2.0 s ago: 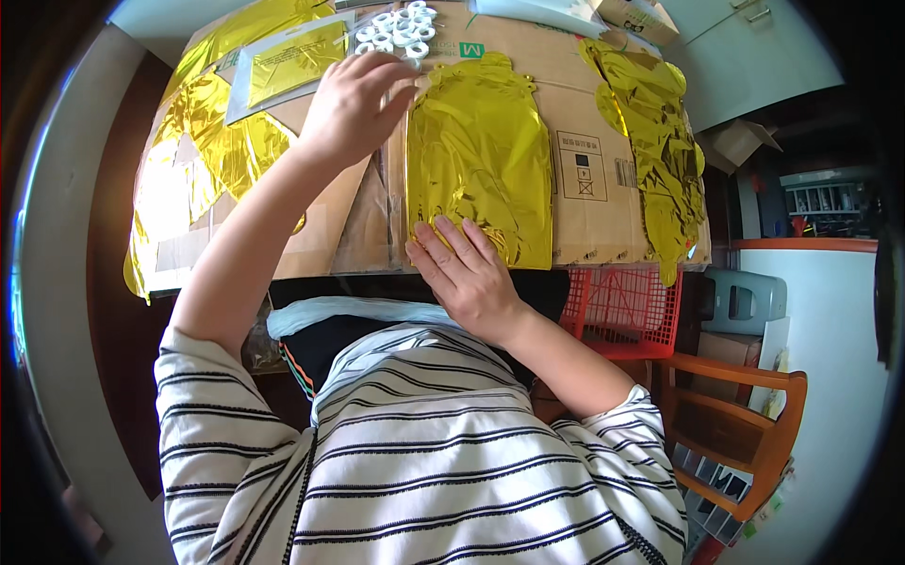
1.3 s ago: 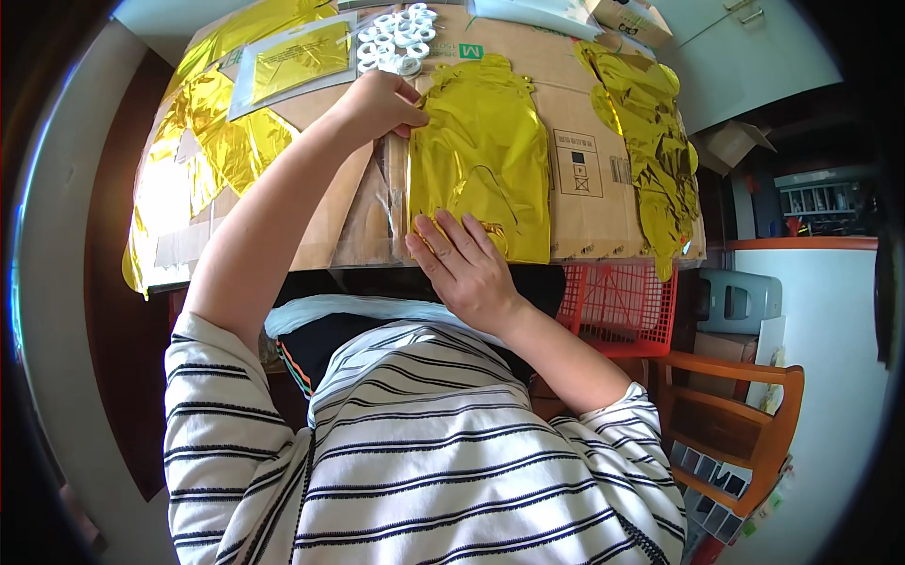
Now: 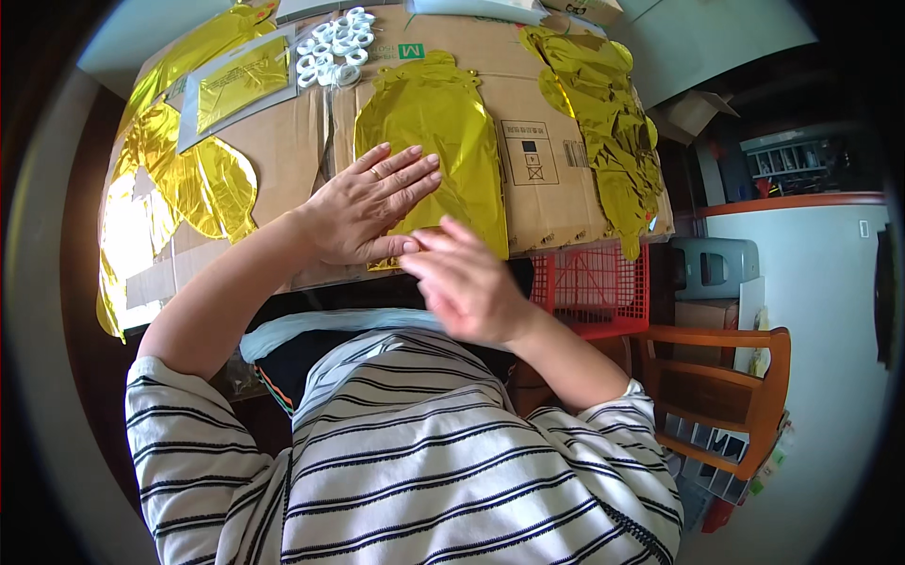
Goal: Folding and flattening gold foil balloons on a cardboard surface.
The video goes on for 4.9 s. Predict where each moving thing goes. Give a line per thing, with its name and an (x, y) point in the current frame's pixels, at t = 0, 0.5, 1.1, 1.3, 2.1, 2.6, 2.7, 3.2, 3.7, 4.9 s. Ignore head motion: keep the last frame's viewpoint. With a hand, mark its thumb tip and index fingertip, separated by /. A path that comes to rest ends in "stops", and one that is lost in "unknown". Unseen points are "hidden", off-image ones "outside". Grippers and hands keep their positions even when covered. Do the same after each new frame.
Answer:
gold foil balloon: (436, 150) (428, 149) (430, 154) (428, 160) (420, 161) (423, 169) (423, 169) (409, 211) (403, 241) (436, 148)
left hand: (414, 247)/(435, 173) (417, 253)/(436, 174) (416, 246)/(415, 156) (408, 249)/(410, 169) (388, 256)/(402, 167) (373, 304)/(376, 272) (375, 291)/(383, 267) (345, 317)/(341, 308) (355, 280)/(380, 285) (382, 144)/(373, 141)
right hand: (428, 284)/(408, 260) (461, 221)/(472, 154) unknown

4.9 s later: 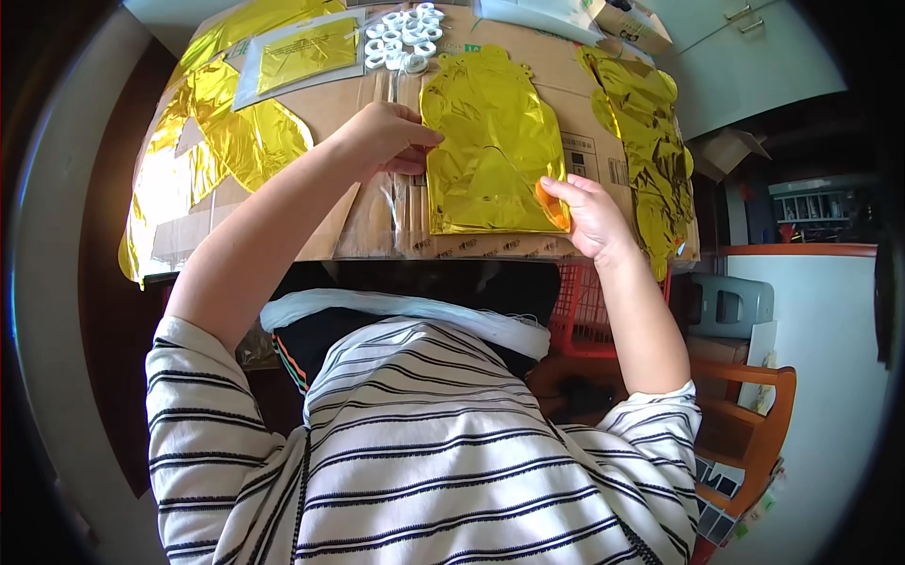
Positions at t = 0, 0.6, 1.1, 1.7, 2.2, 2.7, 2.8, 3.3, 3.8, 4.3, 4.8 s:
left hand: (443, 134)/(432, 131) (442, 120)/(426, 115) (439, 117)/(427, 102) (441, 108)/(437, 93) (438, 98)/(435, 81) (440, 99)/(437, 78) (438, 97)/(435, 72) (431, 84)/(437, 50) (430, 153)/(407, 124) (446, 172)/(435, 154) (453, 153)/(442, 145)
right hand: (542, 176)/(537, 180) (463, 257)/(465, 226) (465, 264)/(442, 223) (464, 265)/(441, 222) unknown

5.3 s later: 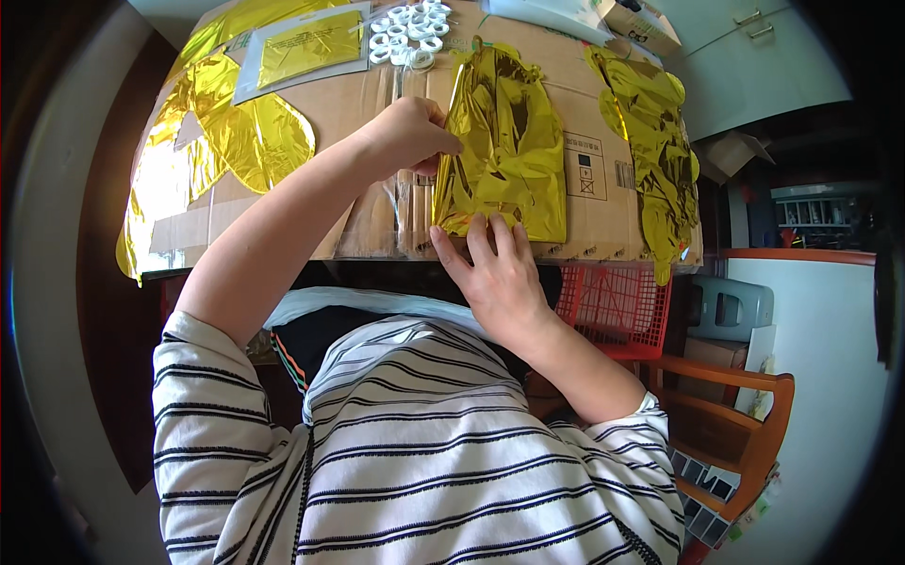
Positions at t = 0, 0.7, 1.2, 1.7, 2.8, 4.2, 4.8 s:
left hand: (461, 149)/(449, 140) (470, 129)/(464, 126) (473, 120)/(472, 113) (470, 107)/(466, 82) (453, 90)/(444, 74) (446, 92)/(439, 69) (455, 109)/(436, 81)

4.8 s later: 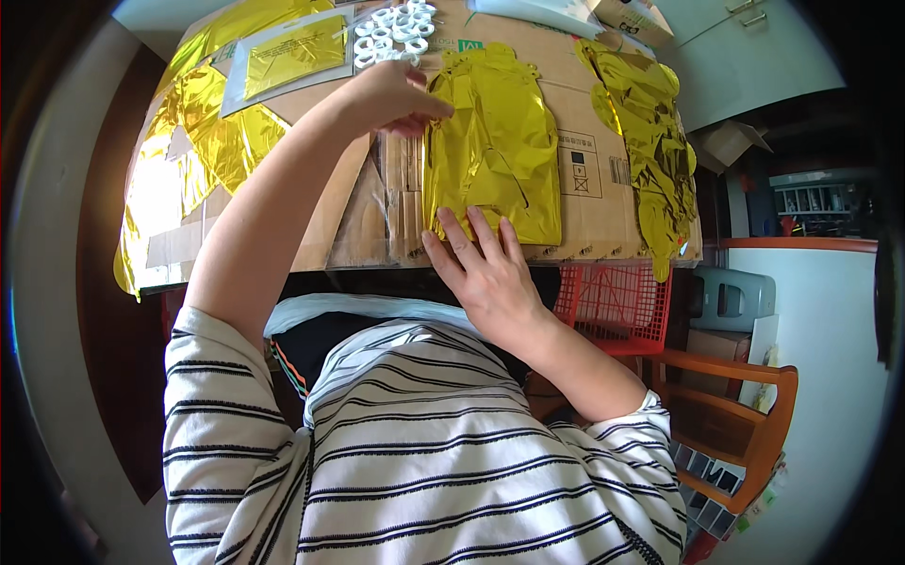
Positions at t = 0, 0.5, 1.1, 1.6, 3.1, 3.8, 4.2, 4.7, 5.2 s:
left hand: (442, 111)/(422, 83) (438, 124)/(428, 98) (435, 95)/(434, 59) (472, 250)/(509, 199) (417, 168)/(425, 143) (454, 211)/(455, 154) (455, 215)/(457, 152) (453, 218)/(455, 149) (434, 236)/(435, 186)
right hand: (459, 277)/(436, 234) (458, 276)/(435, 233) (460, 274)/(432, 234) (456, 274)/(433, 239) (455, 275)/(436, 232) (496, 196)/(521, 145) (498, 196)/(525, 141) (519, 175)/(540, 118) (515, 248)/(534, 193)

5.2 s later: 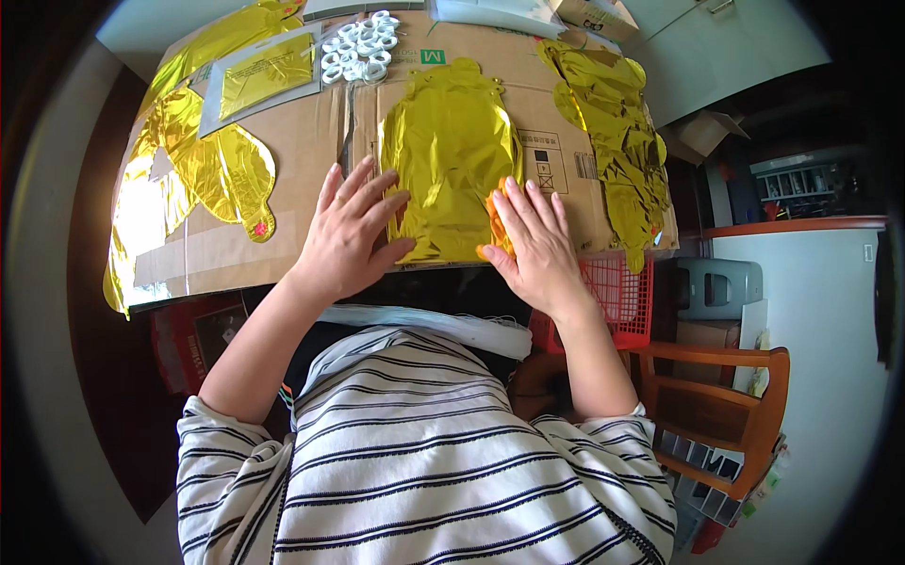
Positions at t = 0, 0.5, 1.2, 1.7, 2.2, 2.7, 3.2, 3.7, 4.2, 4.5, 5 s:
gold foil balloon: (450, 164) (451, 186) (449, 209) (445, 241) (447, 249) (448, 247) (444, 254) (437, 248) (482, 233) (540, 183) (463, 116)
left hand: (404, 242)/(402, 193) (372, 284)/(375, 276) (368, 277)/(402, 286) (391, 289)/(408, 295) (388, 278)/(408, 287) (388, 275)/(409, 282) (385, 266)/(408, 272) (384, 258)/(403, 264) (382, 237)/(415, 239) (400, 206)/(420, 209) (420, 145)/(464, 155)
right hand: (485, 249)/(500, 194) (534, 251)/(537, 258) (506, 293)/(518, 265) (512, 278)/(494, 273) (497, 273)/(492, 277) (500, 266)/(494, 269) (494, 279)/(486, 280) (490, 277)/(474, 277) (531, 246)/(520, 247) (580, 180)/(566, 178) (487, 193)/(492, 170)

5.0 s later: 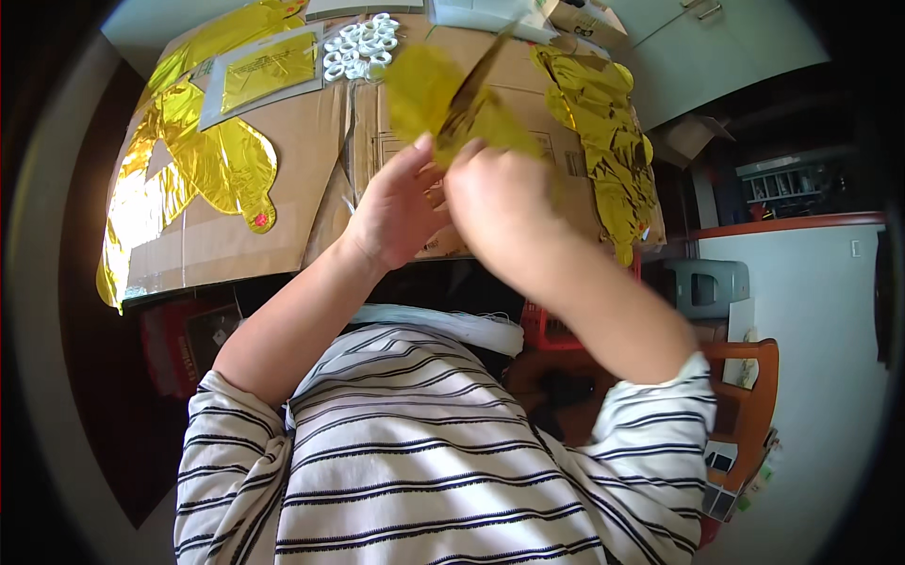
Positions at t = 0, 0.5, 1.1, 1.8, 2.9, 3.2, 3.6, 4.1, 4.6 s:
gold foil balloon: (460, 113) (430, 170) (430, 166) (436, 167) (434, 161) (436, 159) (442, 158) (432, 201) (430, 202)
left hand: (421, 138)/(460, 151) (398, 174)/(405, 161) (391, 178)/(407, 155) (391, 159)/(406, 149) (388, 147)/(399, 140) (383, 140)/(392, 136) (380, 136)/(384, 133) (369, 144)/(378, 145) (364, 145)/(374, 149)
right hand: (482, 185)/(486, 164) (486, 153)/(492, 141) (482, 135)/(475, 143) (503, 152)/(476, 150) (479, 161)/(471, 156) (486, 159)/(476, 157) (494, 155)/(485, 145) (522, 182)/(491, 157) (500, 158)/(486, 170)

